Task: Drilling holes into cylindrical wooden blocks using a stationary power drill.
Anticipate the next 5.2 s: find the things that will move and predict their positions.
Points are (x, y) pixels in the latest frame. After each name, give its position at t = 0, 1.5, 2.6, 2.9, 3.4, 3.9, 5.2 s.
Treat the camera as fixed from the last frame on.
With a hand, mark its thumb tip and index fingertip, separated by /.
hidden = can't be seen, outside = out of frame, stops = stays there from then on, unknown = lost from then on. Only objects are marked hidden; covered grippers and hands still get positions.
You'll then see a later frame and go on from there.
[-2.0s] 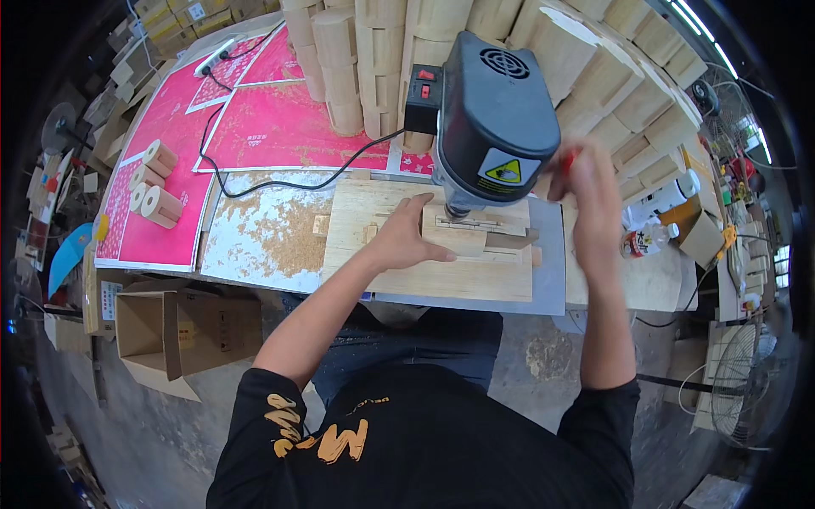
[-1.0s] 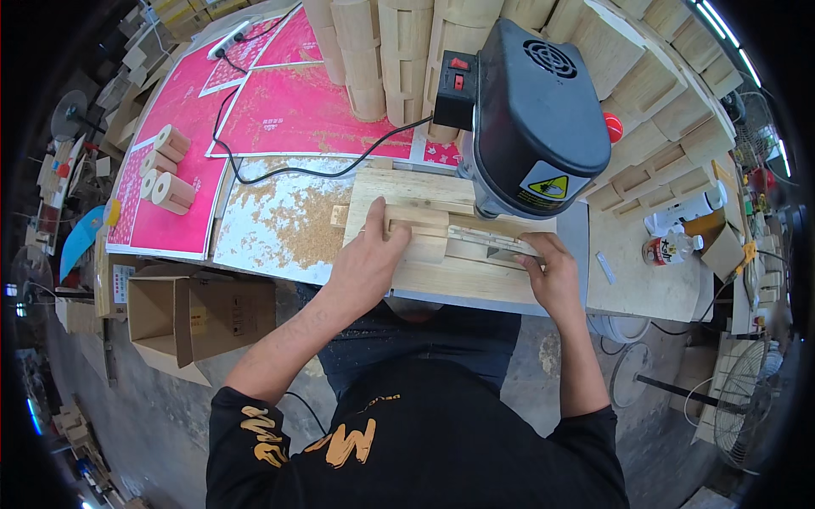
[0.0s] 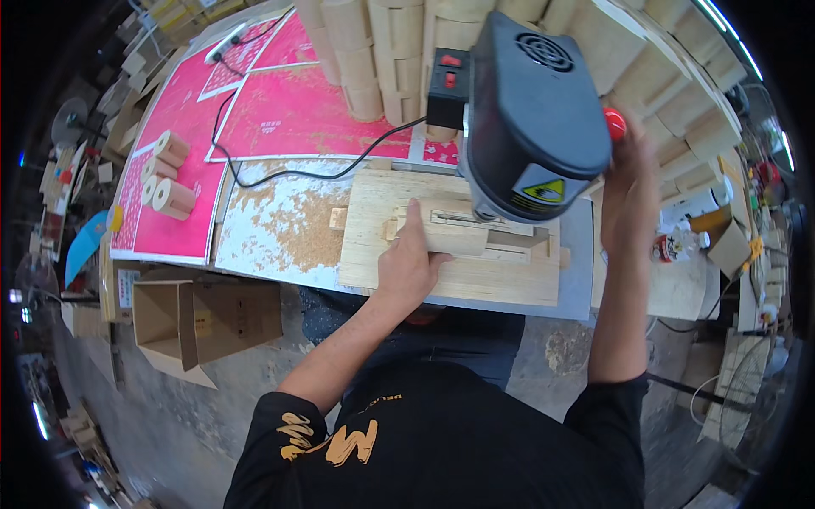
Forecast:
cylindrical wooden block: (455, 230) (473, 224) (183, 158) stops
cylindrical wooden block: hidden hidden outside outside outside (394, 252) (466, 228)
wooden jig with rail: (494, 239) (494, 239) (475, 239) (478, 236) (483, 246) (476, 262) (489, 236)
drill press feed lever with red knob: (614, 123) (601, 111) (618, 130) (618, 130) (618, 130) (618, 130) hidden
left hand: (448, 258)/(411, 200) (466, 255)/(451, 189) (214, 143)/(178, 143) outside outside (360, 263)/(388, 227) (455, 256)/(418, 205)
right hand: (628, 143)/(606, 118) (586, 136)/(587, 107) (544, 258)/(553, 242) (544, 261)/(554, 239) (537, 261)/(545, 238) (525, 269)/(526, 249) (534, 251)/(545, 220)

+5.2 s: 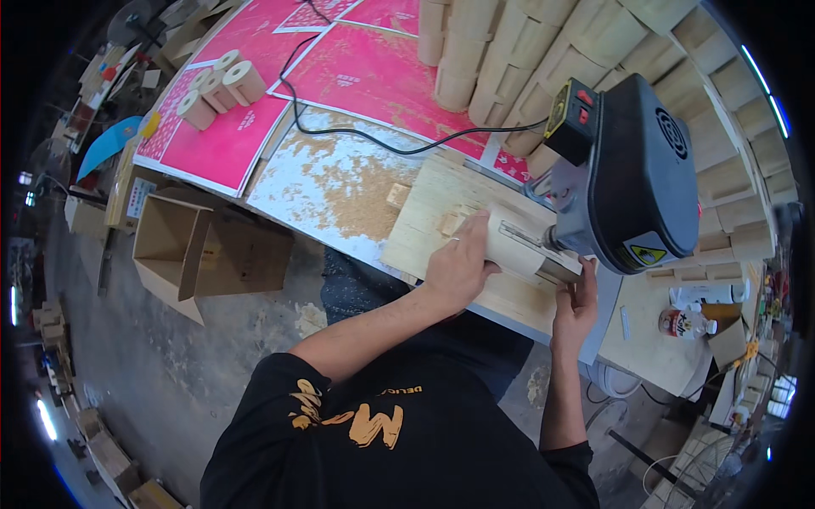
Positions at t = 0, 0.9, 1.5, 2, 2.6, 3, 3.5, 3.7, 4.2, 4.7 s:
cylindrical wooden block: (513, 244) (504, 242) (528, 247) (492, 269) (465, 241) (518, 258) (517, 240) (516, 243) (511, 236) (534, 252)
wooden jig with rail: (535, 260) (557, 267) (560, 269) (538, 293) (527, 272) (543, 270) (540, 259) (548, 263) (548, 263) (560, 275)
drill press feed lever with red knob: hidden (628, 322) (598, 307) (690, 211) (690, 211) (690, 211) (690, 211) (690, 220) (598, 304) (601, 331)
left hand: (496, 268)/(481, 209) (494, 271)/(476, 212) (515, 275)/(506, 208) (474, 291)/(478, 234) (434, 254)/(454, 229) (499, 284)/(496, 221) (492, 268)/(481, 208) (491, 267)/(480, 209) (486, 264)/(475, 201) (509, 272)/(498, 215)
right hand: (567, 285)/(585, 260) (617, 304)/(611, 289) (572, 295)/(579, 287) (563, 295)/(572, 272) (566, 291)/(575, 275) (569, 285)/(579, 269) (565, 286)/(579, 257) (667, 244)/(659, 219) (569, 287)/(574, 282) (604, 299)/(596, 295)

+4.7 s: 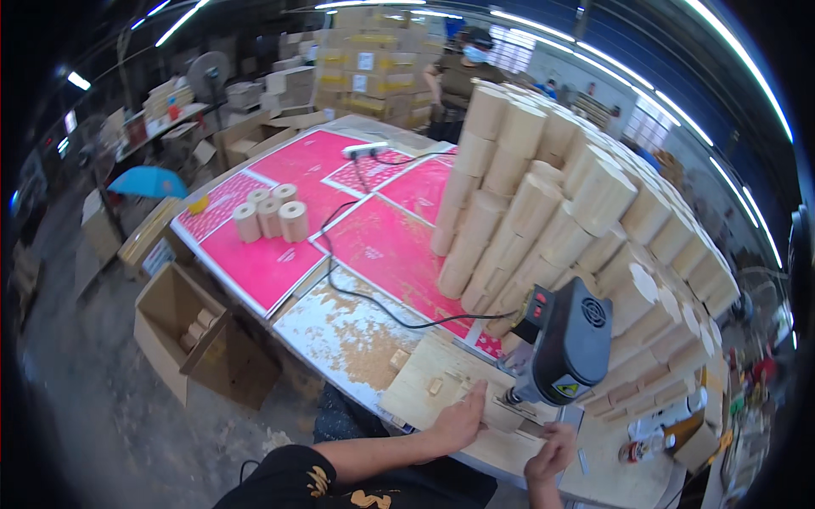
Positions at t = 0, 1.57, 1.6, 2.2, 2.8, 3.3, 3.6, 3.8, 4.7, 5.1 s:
cylindrical wooden block: (504, 410) (484, 406) (490, 408) (485, 397) (487, 398) (506, 407) (499, 402) (493, 416) (464, 395) (349, 300)
wooden jig with rail: (523, 422) (510, 414) (513, 416) (512, 413) (512, 413) (522, 420) (523, 418) (521, 423) (502, 416) (504, 418)
drill press feed lever with red knob: (554, 452) (623, 349) (623, 349) (624, 350) (558, 441) (545, 443) (610, 369) (618, 353) stops
left hand: (482, 424)/(478, 379) (458, 425)/(473, 381) (466, 427)/(476, 378) (474, 421)/(463, 360) (475, 419)/(464, 361) (491, 429)/(486, 375) (486, 420)/(486, 369) (473, 438)/(478, 401) (430, 410)/(451, 386) (342, 321)/(333, 289)
right hand: (558, 432)/(552, 431) (535, 430)/(544, 415) (533, 430)/(542, 414) (621, 379)/(609, 358) (550, 431)/(549, 426) (529, 430)/(535, 428) (606, 372)/(601, 354) (567, 411)/(575, 389) (541, 433)/(549, 418) (547, 438)/(557, 425)

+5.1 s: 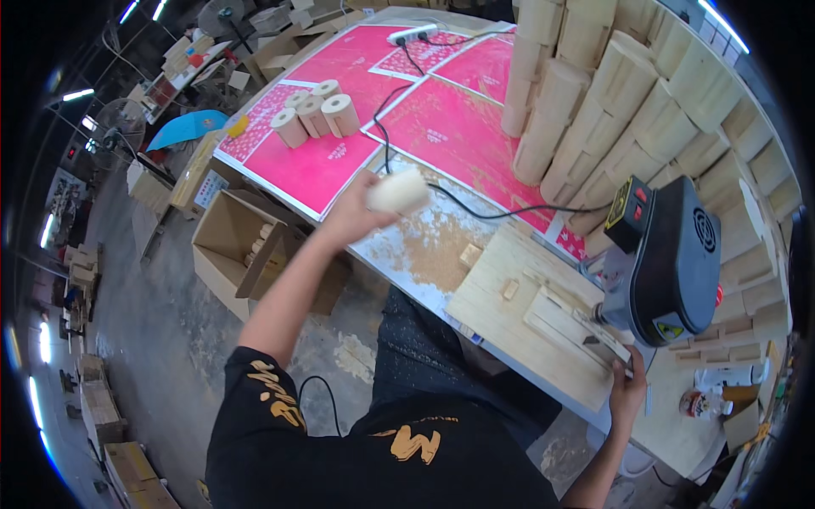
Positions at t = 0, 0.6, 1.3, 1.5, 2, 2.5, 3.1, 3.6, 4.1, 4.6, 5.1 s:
cylindrical wooden block: (399, 193) (326, 140) stops
cylindrical wooden block: (700, 87) (700, 87) (527, 147) (507, 296) (529, 304) (570, 319) (553, 309) (558, 311) (572, 322) (521, 330) (516, 310)
wooden jig with rail: (576, 332) (572, 330) (567, 328) (565, 332) (573, 336) (589, 332) (596, 337) (596, 337) (604, 342) (566, 354) (574, 345)
drill press feed lever with red knob: (718, 295) (718, 295) (718, 295) (718, 295) (718, 295) (718, 295) (706, 318) (694, 350) (631, 377) (714, 291) (714, 291)
left hand: (394, 218)/(380, 182) (511, 92)/(487, 58) (530, 196)/(520, 119) (479, 299)/(515, 270) (501, 304)/(543, 286) (552, 341)/(550, 278) (538, 332)/(534, 267) (542, 337)/(538, 272) (557, 344)/(561, 278) (501, 353)/(514, 301) (477, 324)/(504, 296)
right hand: (617, 363)/(628, 349) (612, 366)/(624, 358) (604, 357)/(614, 343) (598, 359)/(609, 343) (600, 359)/(612, 345) (604, 354)/(623, 338) (718, 320)/(694, 298) (679, 348)/(673, 336) (612, 364)/(616, 359) (593, 363)/(601, 346) (602, 364)/(611, 350)

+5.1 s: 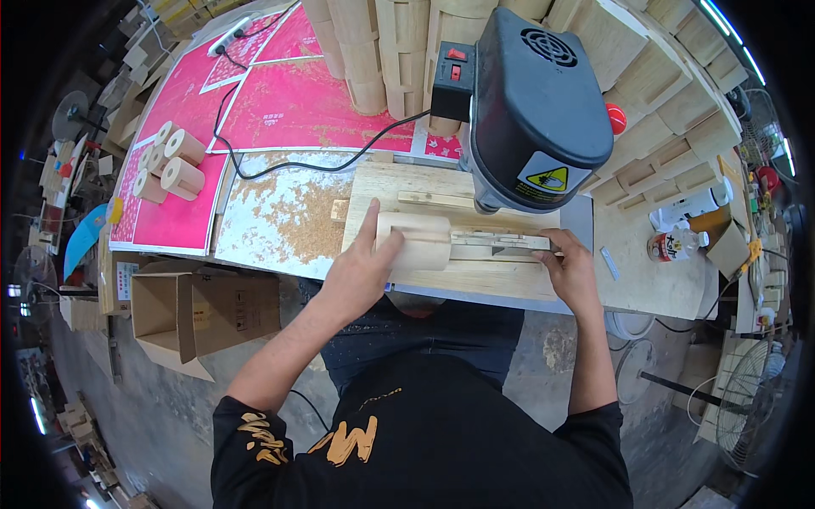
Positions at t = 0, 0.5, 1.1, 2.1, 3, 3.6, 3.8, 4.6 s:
cylindrical wooden block: (415, 241) (459, 221) (458, 218) (483, 223) (401, 241) (455, 219) stops
wooden jig with rail: (486, 248) (492, 228) (511, 227) (511, 227) (472, 253) (495, 228) stops
drill press feed lever with red knob: (614, 120) (614, 120) (614, 221) (599, 241) (619, 119) (619, 119) (619, 119) (559, 258)
left hand: (383, 273)/(393, 233) (459, 250)/(416, 187) (449, 247)/(418, 186) (474, 249)/(453, 179) (376, 272)/(382, 231) (459, 251)/(413, 190) (453, 249)/(415, 188) (450, 247)/(411, 188)
right hand: (537, 254)/(539, 235) (524, 239)/(535, 217) (609, 206)/(579, 215) (568, 209)/(578, 189) (529, 259)/(529, 239) (522, 243)/(531, 218) (529, 246)/(537, 217) (534, 255)/(537, 247)

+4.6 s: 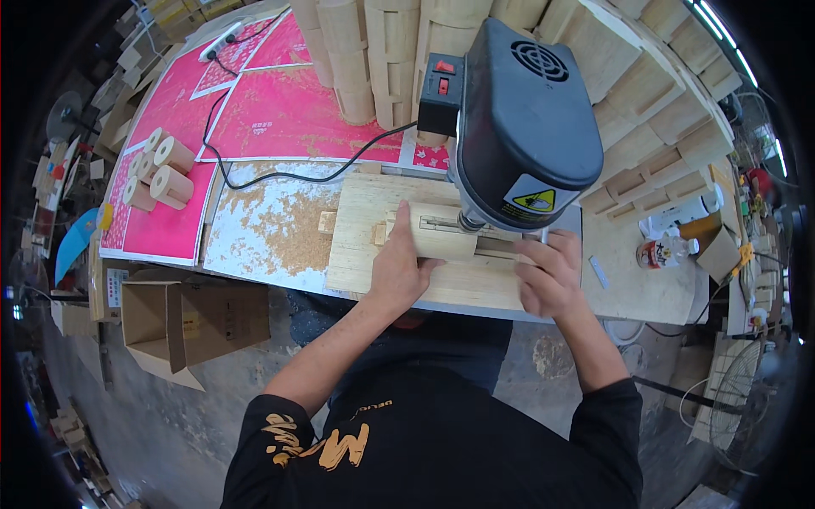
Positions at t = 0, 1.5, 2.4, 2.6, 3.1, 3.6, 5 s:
cylindrical wooden block: (443, 232) (171, 207) (158, 199) stops
cylindrical wooden block: (343, 25) (343, 25) (299, 41) (371, 218) (414, 251) (451, 231) (473, 236)
wooden jig with rail: (484, 244) (469, 244) (464, 246) (457, 257) (473, 256) (488, 239) (501, 246)
drill press feed lever with red knob: (548, 274) (609, 132) (609, 132) (609, 132) (609, 132) (609, 132) (537, 275)
left hand: (439, 258)/(400, 200) (192, 205)/(165, 197) (325, 79)/(296, 39) (354, 245)/(368, 179) (397, 277)/(427, 221) (452, 263)/(405, 205) (468, 266)/(434, 198)
right hand: (523, 269)/(526, 261) (529, 258)/(533, 241) (523, 263)/(526, 243) (515, 263)/(514, 244) (521, 259)/(520, 240) (512, 251)/(524, 228) (518, 262)/(522, 260)

